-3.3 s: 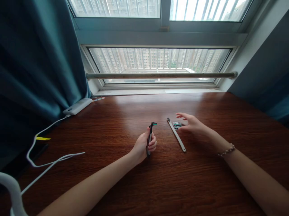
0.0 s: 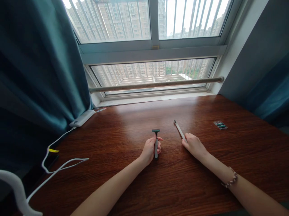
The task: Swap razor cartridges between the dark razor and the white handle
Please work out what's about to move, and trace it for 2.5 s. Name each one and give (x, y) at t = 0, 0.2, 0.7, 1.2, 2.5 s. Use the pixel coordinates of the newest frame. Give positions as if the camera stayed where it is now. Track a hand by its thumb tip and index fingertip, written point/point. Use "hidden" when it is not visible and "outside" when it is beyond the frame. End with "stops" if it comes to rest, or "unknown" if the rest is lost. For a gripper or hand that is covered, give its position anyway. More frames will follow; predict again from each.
razor with green head and grey handle: (156, 143) (157, 143) (157, 143) (158, 143) (211, 128)
long white toothbrush-like handle: (181, 133) (198, 129) (217, 127) stops
left hand: (156, 135)/(162, 140) (156, 135)/(162, 140) (158, 136)/(162, 138) (158, 135)/(164, 141) (161, 140)/(164, 135)
right hand: (185, 139)/(187, 142) (202, 135)/(204, 137) (221, 135)/(224, 137) (204, 140)/(203, 137) (214, 134)/(214, 135)

